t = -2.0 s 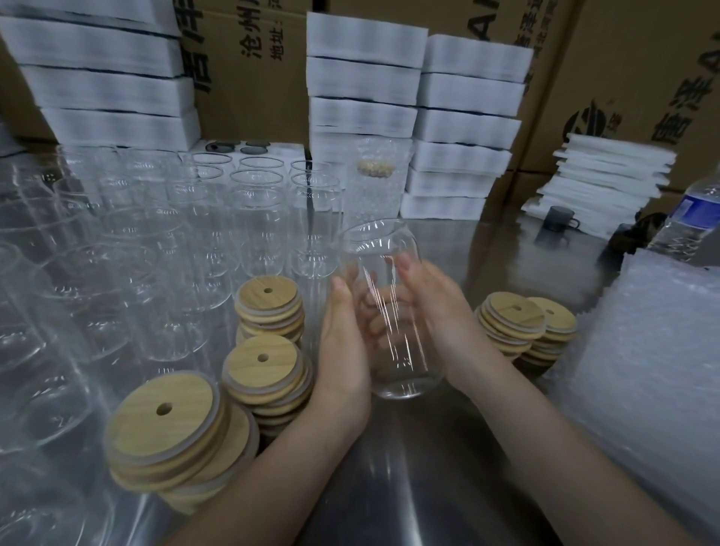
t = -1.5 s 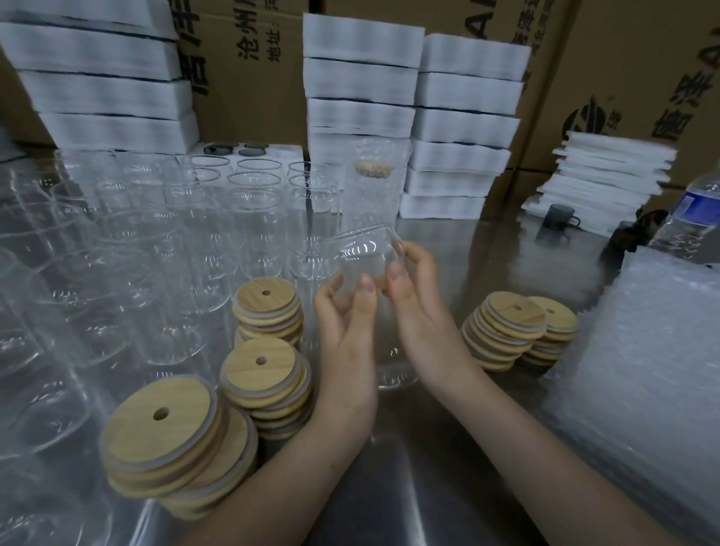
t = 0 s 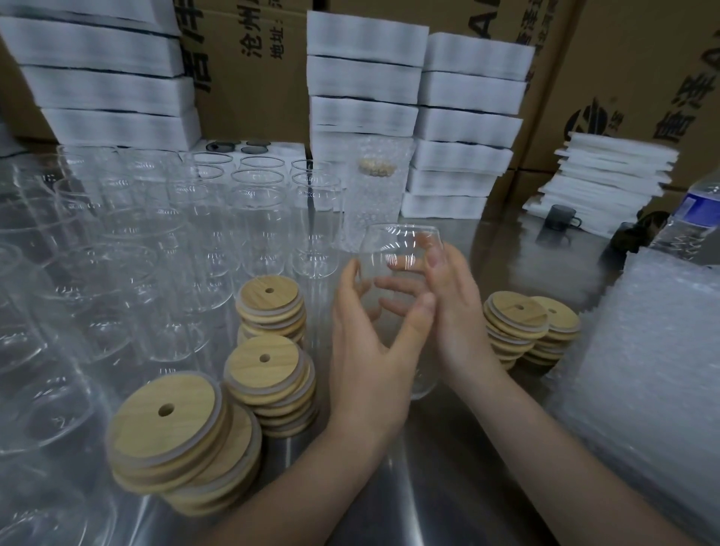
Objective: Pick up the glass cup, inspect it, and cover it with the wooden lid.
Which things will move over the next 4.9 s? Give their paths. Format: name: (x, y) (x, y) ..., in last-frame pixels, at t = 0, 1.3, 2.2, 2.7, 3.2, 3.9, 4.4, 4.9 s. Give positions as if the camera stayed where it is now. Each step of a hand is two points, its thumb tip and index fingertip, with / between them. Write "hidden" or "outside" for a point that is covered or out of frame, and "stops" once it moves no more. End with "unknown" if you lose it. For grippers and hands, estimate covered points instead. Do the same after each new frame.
clear glass cup: (401, 306) (424, 326) (418, 307) (405, 289) (402, 289) (366, 303) (374, 308) (381, 301)
round wooden lid: (519, 311) (519, 311) (519, 311) (519, 311) (519, 311) (519, 311) (519, 311) (505, 287)
left hand: (434, 304)/(367, 254) (415, 296)/(414, 280) (451, 338)/(390, 256) (456, 332)/(379, 249) (452, 324)/(379, 254) (327, 255)/(412, 268) (327, 268)/(411, 283) (380, 258)/(362, 271)
right hand: (423, 247)/(410, 234) (463, 211)/(410, 228) (447, 243)/(453, 215) (443, 247)/(440, 192) (418, 251)/(435, 196) (351, 377)/(353, 266) (414, 267)/(374, 262) (472, 257)/(487, 250)

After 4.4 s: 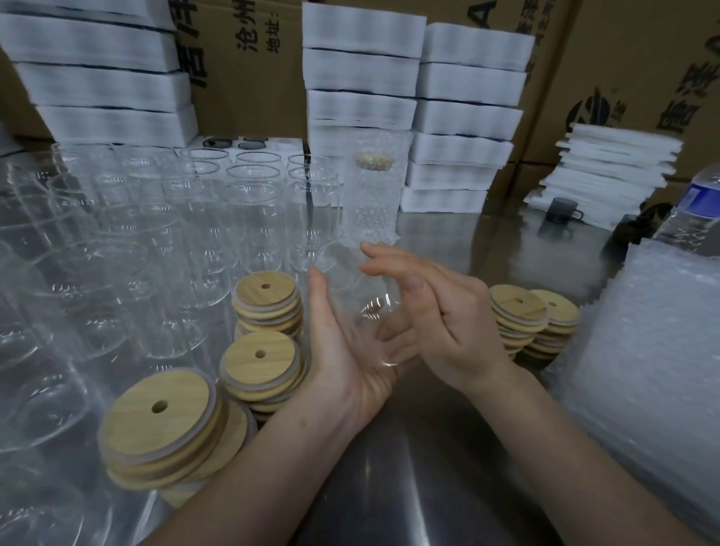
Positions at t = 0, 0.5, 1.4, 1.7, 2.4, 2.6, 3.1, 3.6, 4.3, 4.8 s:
clear glass cup: (368, 302) (375, 295) (363, 278) (362, 279) (351, 283) (351, 283) (351, 283) (351, 283) (351, 283) (347, 270)
round wooden lid: (519, 303) (505, 279) (490, 254) (458, 261) (450, 273) (443, 271) (430, 277) (417, 280) (403, 274) (444, 254)
left hand: (323, 263)/(409, 277) (375, 252)/(359, 265) (400, 294)/(320, 255) (401, 297)/(302, 241) (432, 328)/(418, 270) (429, 325)/(410, 266) (419, 321)/(401, 270) (387, 290)/(409, 297) (359, 271)/(389, 285) (381, 282)/(324, 236)
right hand: (410, 260)/(370, 256) (470, 250)/(486, 243) (470, 243)/(477, 222) (473, 232)/(451, 231) (420, 251)/(429, 245) (447, 241)/(420, 244) (416, 304)/(404, 245) (394, 293)/(398, 273) (400, 304)/(385, 237) (458, 218)/(430, 233)

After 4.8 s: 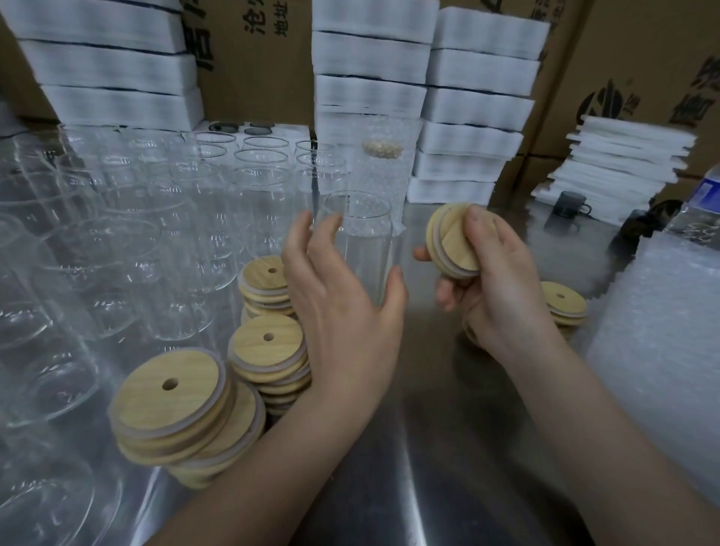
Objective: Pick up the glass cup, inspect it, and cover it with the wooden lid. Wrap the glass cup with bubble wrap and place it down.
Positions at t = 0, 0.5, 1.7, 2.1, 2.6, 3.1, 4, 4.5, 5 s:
clear glass cup: (358, 253) (369, 258) (430, 281) (423, 281) (389, 266) (374, 269) (361, 271) stops
round wooden lid: (454, 241) (462, 238) (451, 226) (435, 229) (400, 209) (385, 208) (368, 207) stops
bubble wrap bag: (666, 343) (666, 343) (666, 343) (666, 343) (666, 343) hidden hidden hidden (449, 294)
left hand: (390, 268)/(334, 221) (398, 283)/(327, 224) (455, 310)/(407, 229) (452, 309)/(398, 229) (428, 286)/(356, 221) unknown
right hand: (471, 204)/(441, 220) (481, 209)/(452, 208) (461, 229)/(442, 189) (443, 234)/(426, 195) (575, 228)/(580, 204) unknown

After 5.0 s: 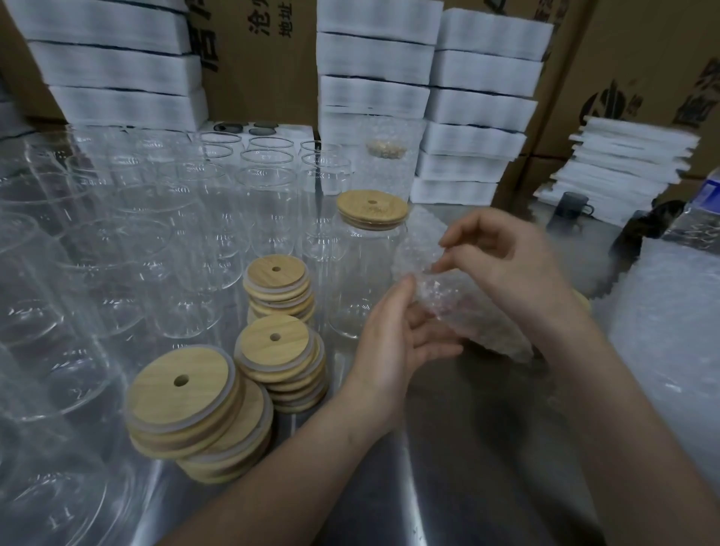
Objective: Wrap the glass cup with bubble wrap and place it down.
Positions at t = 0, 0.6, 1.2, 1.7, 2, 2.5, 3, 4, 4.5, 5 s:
clear glass cup: (364, 270) (364, 270) (360, 262) (438, 206) (470, 207) (471, 211) (436, 229) (416, 241) (402, 258) (404, 277)
round wooden lid: (372, 207) (372, 207) (368, 207) (520, 116) (545, 118) (526, 135) (477, 161) (446, 173) (416, 197) (419, 216)
bubble wrap bag: (456, 293) (447, 297) (446, 315) (442, 291) (443, 289) (431, 277) (410, 264) (408, 267) (406, 270) (424, 270)
left hand: (414, 273)/(451, 277) (424, 317)/(436, 286) (426, 304)/(436, 325) (389, 277)/(407, 300) (371, 262)/(403, 296) (424, 276)/(411, 274) (434, 286)/(374, 219) (443, 293)/(364, 234) (443, 289)/(375, 241) (443, 296)/(370, 236)
right hand: (448, 254)/(444, 244) (450, 252)/(434, 245) (329, 260)/(366, 181) (491, 145)/(484, 128) (496, 145)/(532, 117) (464, 172)/(528, 132) (436, 194)/(478, 153) (401, 218)/(456, 155) (402, 220)/(420, 184) (507, 194)/(481, 175)

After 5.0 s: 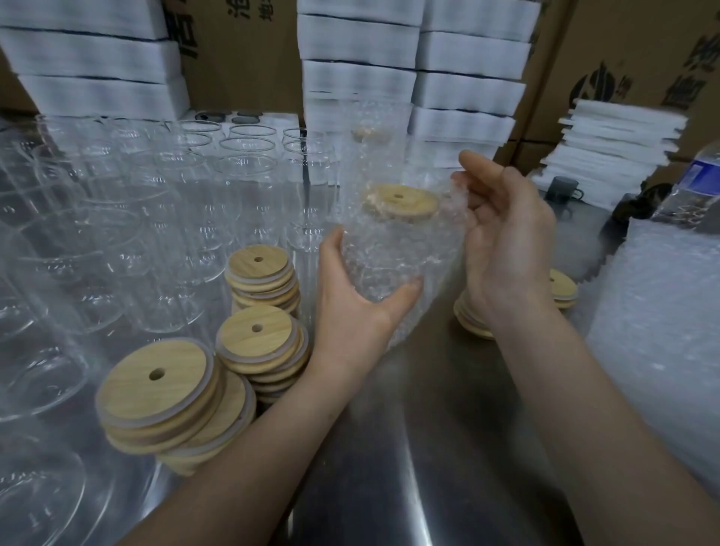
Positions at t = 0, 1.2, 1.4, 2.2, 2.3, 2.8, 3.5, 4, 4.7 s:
clear glass cup: (388, 265) (387, 279) (387, 279) (387, 279) (387, 279) (387, 279) (405, 267) (451, 187) (414, 178)
round wooden lid: (401, 200) (394, 211) (394, 211) (394, 211) (394, 211) (394, 211) (416, 190) (469, 142) (422, 137)
bubble wrap bag: (399, 253) (391, 274) (393, 275) (387, 271) (391, 270) (385, 275) (405, 268) (437, 193) (412, 176)
left hand: (427, 282)/(354, 223) (346, 201)/(341, 162) (366, 187)/(362, 178) (305, 146)/(334, 169) (351, 174)/(352, 167) (333, 215)/(341, 197) (369, 253)/(388, 219) (417, 318)/(431, 318) (419, 320)/(420, 326)
right hand: (491, 176)/(464, 157) (433, 199)/(440, 194) (434, 200)/(440, 192) (440, 199)/(446, 190) (442, 200)/(448, 192) (436, 213)/(437, 203) (374, 240)/(420, 194) (432, 156)/(487, 152) (394, 150)/(444, 145)

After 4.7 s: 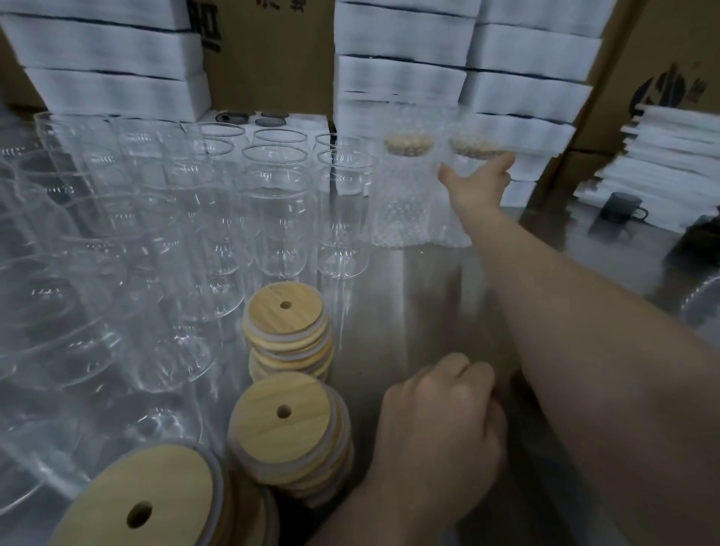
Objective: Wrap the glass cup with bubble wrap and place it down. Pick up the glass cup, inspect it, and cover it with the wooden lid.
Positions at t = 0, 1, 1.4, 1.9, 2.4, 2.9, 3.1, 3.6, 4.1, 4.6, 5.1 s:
bubble wrap bag: (459, 191) (477, 179) stops
clear glass cup: (344, 216) (345, 219) (389, 229) (500, 310) (460, 309) (479, 310) (467, 317) (457, 323) (459, 342) (470, 341) (470, 332)
left hand: (498, 401)/(488, 397) (478, 386)/(475, 380) (437, 364)/(398, 281) (549, 396)/(448, 267) (408, 307)/(413, 280) (532, 292)/(456, 298) (485, 281)/(475, 309) (399, 284)/(420, 255) (496, 310)/(431, 259) (441, 281)/(467, 277) (456, 276)/(436, 249)
right hand: (440, 161)/(499, 156) (328, 182)/(334, 159) (387, 213)/(420, 194) (520, 269)/(532, 223) (524, 277)/(441, 267) (527, 272)/(480, 250) (530, 255)/(493, 241) (533, 267)/(464, 261) (510, 265)/(454, 278) (494, 272)/(441, 299) (529, 260)/(455, 266)

